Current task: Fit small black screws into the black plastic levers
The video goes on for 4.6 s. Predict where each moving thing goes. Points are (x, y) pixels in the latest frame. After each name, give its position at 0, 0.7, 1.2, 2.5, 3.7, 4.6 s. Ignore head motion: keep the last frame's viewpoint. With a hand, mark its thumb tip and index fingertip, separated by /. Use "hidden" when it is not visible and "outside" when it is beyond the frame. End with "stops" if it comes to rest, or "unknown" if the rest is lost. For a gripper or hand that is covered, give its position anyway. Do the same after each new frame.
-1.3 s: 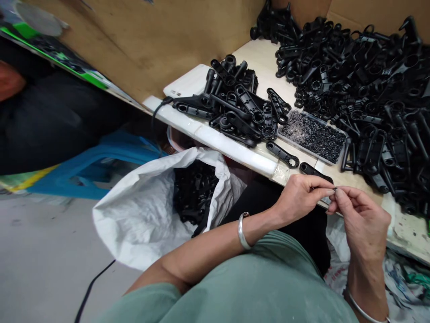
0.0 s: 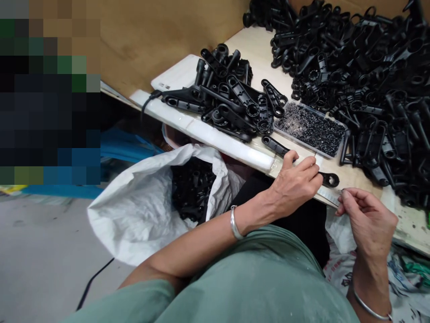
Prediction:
black plastic lever: (324, 178) (328, 182) (334, 185) (325, 185) (329, 191) (328, 190)
left hand: (316, 176)/(312, 181) (322, 177)/(323, 182) (325, 177)/(325, 185) (320, 189)/(330, 178) (317, 187)/(341, 181) (317, 188)/(342, 174)

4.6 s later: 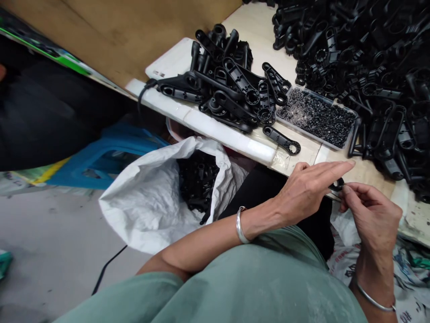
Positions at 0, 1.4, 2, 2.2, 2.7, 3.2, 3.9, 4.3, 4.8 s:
left hand: (322, 182)/(350, 167) (319, 182)/(338, 172) (321, 182)/(339, 175) (320, 182)/(339, 174) (322, 183)/(340, 176) (318, 179)/(338, 172) (326, 185)/(340, 176) (329, 189)/(340, 179) (331, 191)/(345, 179)
right hand: (343, 186)/(342, 187) (336, 184)/(335, 188) (336, 184)/(336, 191) (336, 183)/(337, 192) (334, 183)/(335, 193) (337, 187)/(333, 191) (337, 186)/(349, 172) (334, 182)/(344, 171) (331, 179)/(335, 161)

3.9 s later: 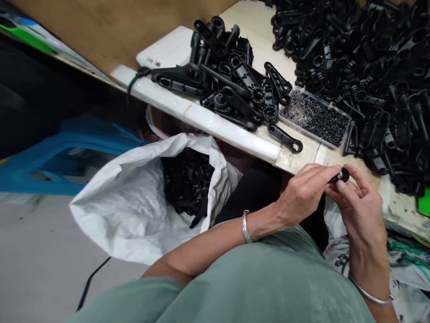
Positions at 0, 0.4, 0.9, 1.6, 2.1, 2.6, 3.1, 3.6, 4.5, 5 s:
black plastic lever: (339, 176) (338, 176) (338, 171) (406, 205) (401, 188) stops
black plastic lever: (285, 138) (285, 138) (285, 138) (289, 141) (288, 142) (288, 141) (304, 145) (317, 165) stops
left hand: (330, 179)/(344, 171) (333, 183)/(344, 173) (334, 185)/(346, 174) (289, 140)/(294, 139) (288, 146)/(292, 140) (287, 157)/(289, 140) (285, 153)/(286, 147) (309, 164)/(314, 163) (305, 165)/(311, 166) (307, 164)/(311, 169)
right hand: (338, 181)/(345, 168) (334, 177)/(341, 167) (332, 175)/(333, 159) (409, 198)/(412, 182) (404, 178)/(404, 172) (346, 178)/(350, 160) (312, 157)/(311, 144) (329, 173)/(325, 157) (328, 166)/(320, 163) (326, 166)/(321, 166)

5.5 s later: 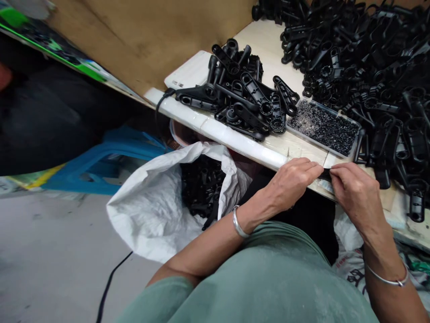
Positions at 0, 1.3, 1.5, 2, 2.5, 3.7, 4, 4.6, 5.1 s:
small black screw: hidden hidden hidden (340, 143) (345, 134) (322, 124) (337, 134) (348, 162) (341, 165)
left hand: (313, 174)/(317, 177) (307, 110)/(307, 124) (310, 120)/(310, 132) (307, 116)/(309, 128) (319, 122)/(324, 127) (317, 119)/(319, 127) (333, 136)/(335, 134) (347, 165)/(350, 164) (338, 169)/(345, 169)
right hand: (333, 174)/(326, 174) (339, 135)/(333, 137) (344, 134)/(339, 132) (339, 146)/(343, 140) (342, 137)/(345, 134) (323, 126)/(322, 126) (340, 136)/(343, 133) (353, 166)/(352, 164) (341, 167)/(345, 167)

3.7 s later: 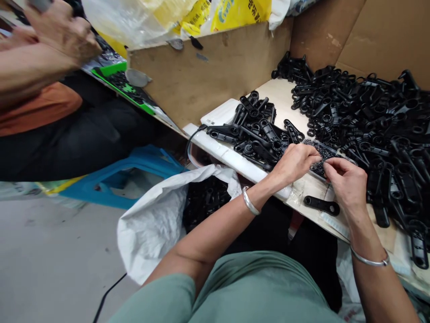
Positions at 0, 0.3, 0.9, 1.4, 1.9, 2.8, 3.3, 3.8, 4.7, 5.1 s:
small black screw: (323, 161) (335, 173) (346, 198) (341, 201) (340, 204) (339, 207) (339, 208) (336, 208) (339, 217) (333, 213)
left hand: (319, 158)/(320, 164) (332, 174)/(334, 172) (345, 201)/(348, 200) (338, 204)/(344, 204) (337, 207)/(341, 205) (337, 210)/(341, 209) (334, 211)/(343, 211) (330, 209)/(337, 211) (318, 214)/(316, 217) (318, 214)/(316, 217)
right hand: (324, 164)/(323, 163) (338, 175)/(341, 171) (350, 203)/(349, 201) (340, 202)/(344, 202) (340, 208)/(341, 204) (340, 215)/(334, 207) (340, 217)/(334, 210) (337, 212)/(334, 211) (341, 221)/(339, 221) (335, 218)/(332, 215)

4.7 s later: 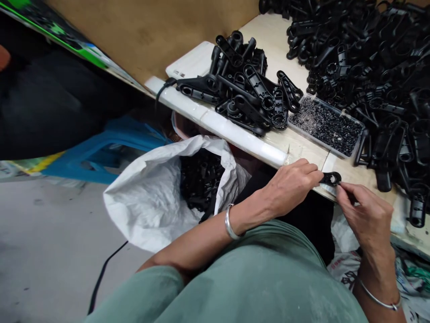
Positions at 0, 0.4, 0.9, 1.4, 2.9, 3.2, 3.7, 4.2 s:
small black screw: (339, 184) (333, 179) (331, 179) hidden hidden hidden hidden hidden
left hand: (315, 181)/(313, 184) (316, 181)/(314, 185) (314, 180)/(316, 183) (314, 181)/(319, 185) (316, 170)/(316, 176) (314, 171)/(311, 174) (314, 148)/(313, 152) (321, 146)/(319, 152)
right hand: (340, 188)/(337, 188) (334, 185)/(331, 183) (333, 182)/(331, 185) (332, 185)/(328, 184) (356, 182)/(355, 182) (353, 174)/(351, 174) (337, 157)/(331, 158) (336, 157)/(329, 155)

